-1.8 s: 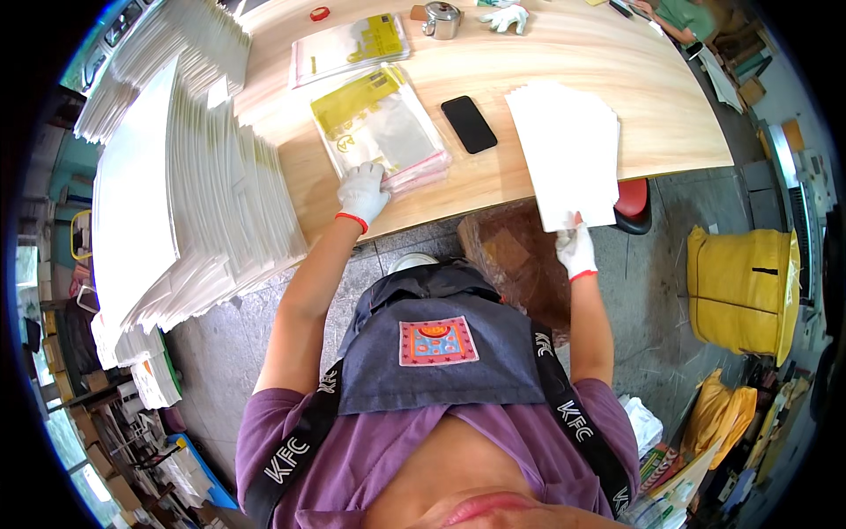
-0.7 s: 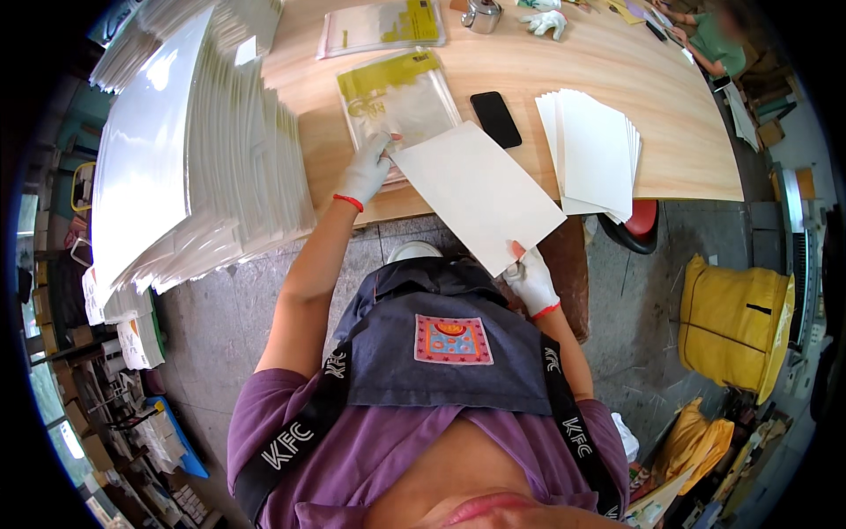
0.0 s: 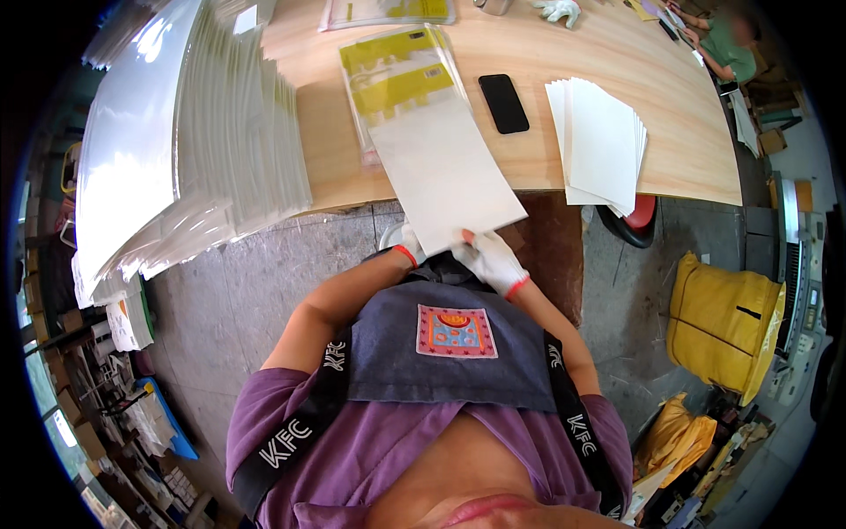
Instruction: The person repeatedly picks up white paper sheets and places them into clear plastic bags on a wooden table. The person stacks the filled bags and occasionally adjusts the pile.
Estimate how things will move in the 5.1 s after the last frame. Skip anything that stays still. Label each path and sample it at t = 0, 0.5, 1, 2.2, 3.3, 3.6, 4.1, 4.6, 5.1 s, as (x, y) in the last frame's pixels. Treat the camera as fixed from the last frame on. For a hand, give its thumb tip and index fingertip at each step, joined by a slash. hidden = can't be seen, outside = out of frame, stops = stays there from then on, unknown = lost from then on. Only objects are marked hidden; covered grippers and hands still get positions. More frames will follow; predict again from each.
white paper sheet: (446, 176) (421, 131) (416, 140) (395, 144) (76, 169) (112, 143) stops
clear plastic bag with yellow print: (426, 139) (416, 121) (411, 124) (393, 137) (80, 164) (112, 143) stops
white paper sheet: (604, 143) (604, 143) (604, 143) (604, 143) (604, 143) (604, 143) (604, 149) (594, 170) (480, 206)
left hand: (431, 208)/(444, 200) (391, 218)/(397, 215) (380, 221)/(386, 221) (349, 220)/(337, 186) (77, 247)/(71, 210) (235, 273)/(236, 266) (405, 159)/(409, 142) (393, 157)/(400, 144) (379, 145)/(383, 135)
right hand: (467, 229)/(460, 226) (423, 216)/(418, 209) (541, 209)/(539, 215) (461, 188)/(451, 194) (197, 69)/(179, 67) (521, 179)/(523, 174) (572, 183)/(567, 180) (585, 218)/(579, 217) (547, 231)/(536, 218)

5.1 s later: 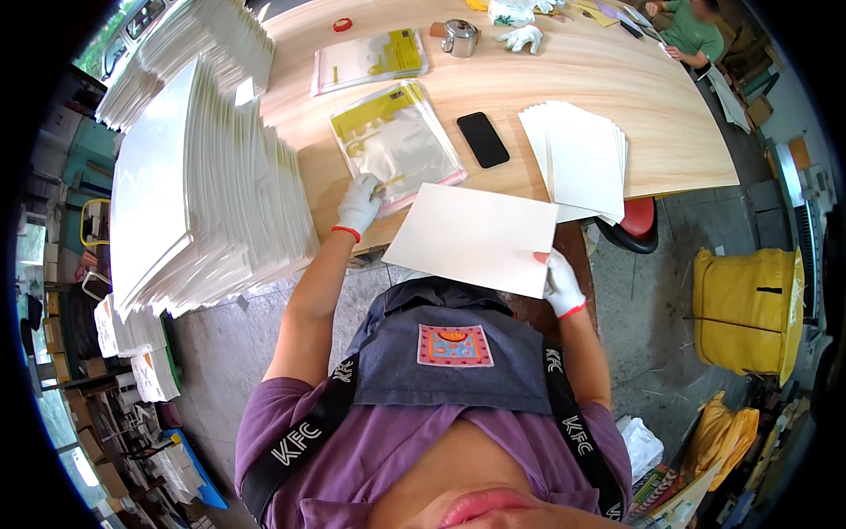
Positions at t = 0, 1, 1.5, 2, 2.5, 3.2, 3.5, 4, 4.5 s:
white paper sheet: (473, 238) (447, 221) (403, 179) (402, 177) (406, 190) (396, 196) (362, 167) (164, 182) (148, 187)
clear plastic bag with yellow print: (395, 145) (397, 166) (398, 167) (398, 167) (400, 175) (391, 182) (361, 161) (165, 182) (148, 187)
left hand: (377, 196)/(380, 186) (399, 209)/(406, 194) (432, 254)/(439, 248) (389, 261)/(398, 258) (368, 272)/(366, 261) (363, 254)/(360, 244) (323, 257)/(313, 239) (121, 280)/(111, 259) (313, 312)/(310, 302)
right hand: (541, 252)/(530, 242) (497, 271)/(486, 264) (452, 236)/(441, 234) (402, 262)/(403, 252) (546, 287)/(549, 283) (472, 223)/(478, 224) (443, 208)/(442, 218) (204, 172)/(226, 195) (560, 203)/(554, 201)

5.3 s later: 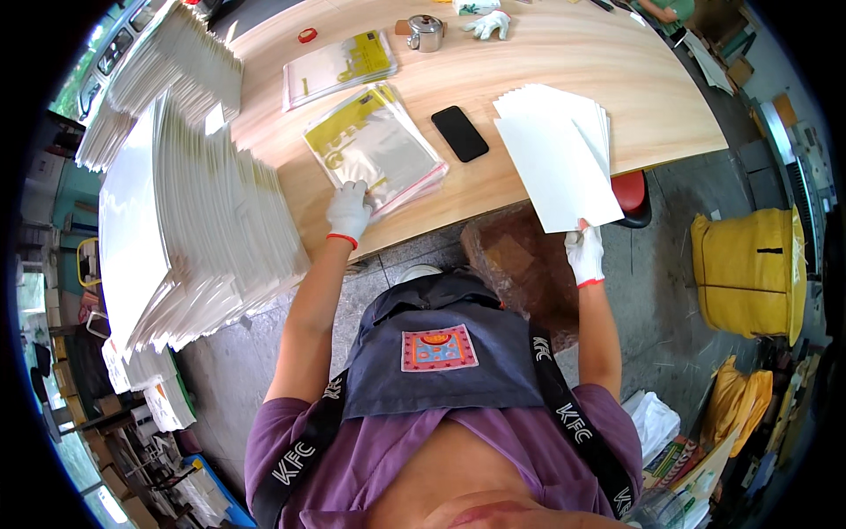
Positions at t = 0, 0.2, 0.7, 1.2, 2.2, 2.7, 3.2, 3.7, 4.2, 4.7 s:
white paper sheet: (559, 169) (490, 213) (445, 214) (431, 216) (387, 181) (392, 189) (383, 200) (233, 214) (119, 258) (132, 241)
clear plastic bag with yellow print: (371, 149) (370, 151) (364, 151) (378, 168) (379, 171) (386, 177) (377, 185) (230, 209) (119, 257) (132, 241)
left hand: (367, 205)/(364, 194) (361, 208)/(360, 199) (354, 199)/(364, 184) (394, 214)/(403, 201) (380, 261)/(388, 259) (370, 276)/(370, 263) (364, 264)/(357, 261) (224, 327)/(208, 306) (145, 340)/(132, 328) (346, 301)/(345, 290)
right hand: (581, 219)/(582, 215) (555, 233)/(545, 222) (501, 244)/(498, 237) (489, 254)/(481, 248) (403, 258)/(404, 255) (531, 282)/(534, 279) (457, 221)/(465, 219) (364, 202)/(379, 216) (194, 194)/(213, 216) (548, 185)/(540, 187)

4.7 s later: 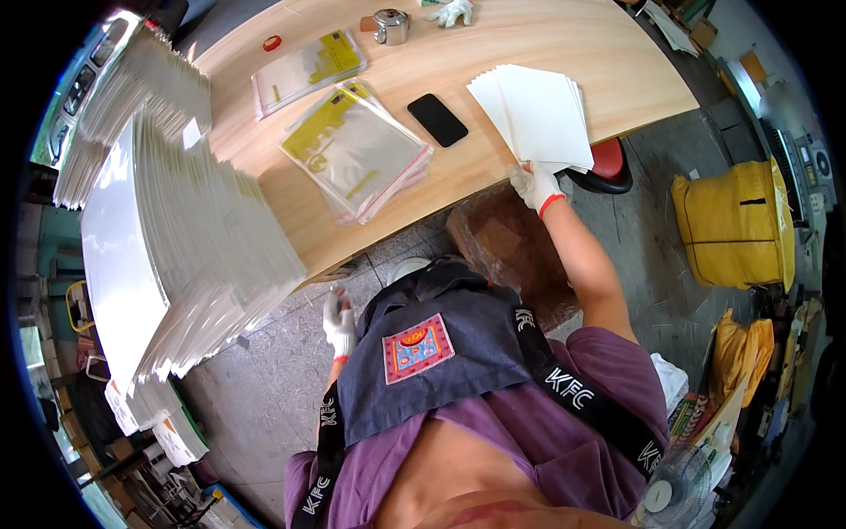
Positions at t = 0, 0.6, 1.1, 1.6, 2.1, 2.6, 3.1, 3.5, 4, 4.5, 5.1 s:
white paper sheet: (543, 116) (533, 143) (464, 224) (435, 198) (421, 196) (416, 203) (370, 175) (370, 174) (371, 184) (368, 194) (105, 284)
clear plastic bag with yellow print: (352, 151) (358, 143) (354, 148) (345, 149) (348, 160) (364, 170) (358, 167) (359, 166) (362, 172) (358, 180) (105, 285)
left hand: (343, 303)/(341, 292) (363, 199)/(359, 188) (357, 207)/(356, 192) (337, 195)/(342, 182) (348, 198)/(336, 185) (387, 228)/(403, 215) (376, 256)/(380, 250) (370, 255)/(379, 254) (372, 266)/(374, 257) (353, 261)/(347, 256) (110, 423)/(84, 408)
right hand: (528, 159)/(521, 163) (546, 184)/(537, 189) (536, 212)/(518, 198) (499, 219)/(493, 210) (484, 224)/(478, 219) (465, 233)/(456, 227) (406, 241)/(396, 240) (404, 244)/(402, 242) (496, 239)/(503, 234) (447, 204)/(454, 201) (180, 210)/(202, 232)

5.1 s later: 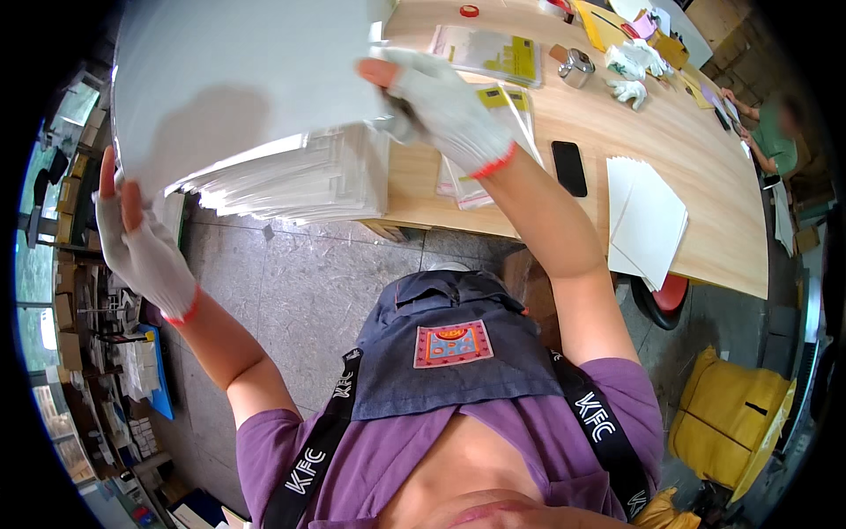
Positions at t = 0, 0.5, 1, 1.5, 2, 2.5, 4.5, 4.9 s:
white paper sheet: (650, 222) (650, 222) (651, 231) (633, 237) (630, 236) (535, 247) (498, 178) (490, 186)
clear plastic bag with yellow print: (502, 139) (502, 139) (502, 139) (498, 147) (494, 147) (493, 144) (496, 165) (490, 171)
left hand: (135, 188)/(120, 155) (251, 236)/(249, 227) (470, 232)/(477, 223) (467, 189)/(469, 177) (454, 174)/(458, 170) (455, 185)/(465, 181) (451, 245)/(456, 245) (432, 246)/(432, 244)
right hand: (377, 74)/(377, 107) (521, 163)/(512, 169) (612, 249)/(623, 244) (586, 281)/(590, 282) (634, 283)/(639, 278) (580, 290)/(576, 282) (467, 250)/(470, 245) (601, 306)/(606, 305)

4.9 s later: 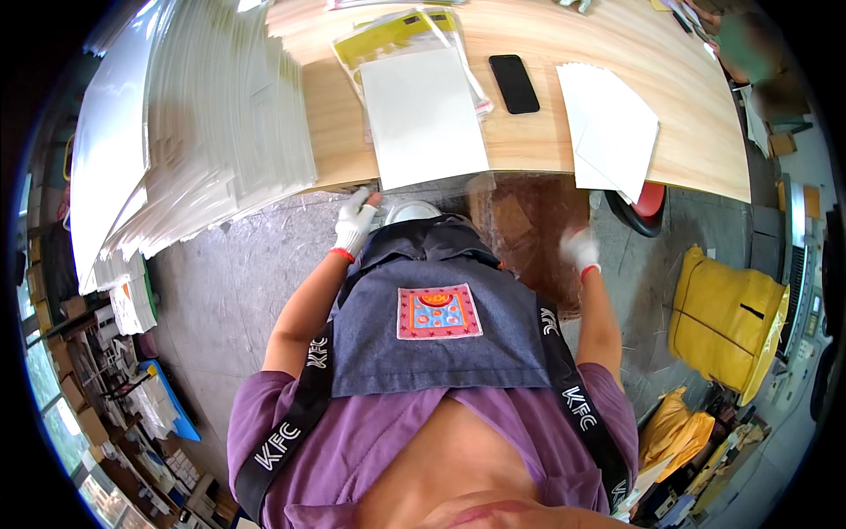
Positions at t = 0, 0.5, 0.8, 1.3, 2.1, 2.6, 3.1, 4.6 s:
white paper sheet: (424, 119) (421, 120) (417, 118) (109, 137) (116, 111) stops
clear plastic bag with yellow print: (419, 103) (419, 105) (413, 103) (107, 140) (116, 111) stops
white paper sheet: (615, 135) (615, 135) (615, 135) (615, 135) (615, 135) (629, 133) (488, 196) (450, 108)
left hand: (376, 199)/(376, 196) (385, 191)/(383, 186) (370, 185)/(367, 172) (59, 310)/(45, 285) (310, 238)/(310, 225) (396, 146)/(397, 132) (390, 125)/(389, 118) (438, 187)/(446, 187)
right hand: (574, 221)/(579, 219) (481, 180)/(487, 173) (486, 172)/(483, 180) (227, 64)/(241, 87) (601, 192)/(595, 191) (628, 170)/(629, 169) (564, 199)/(553, 189) (481, 180)/(473, 171)

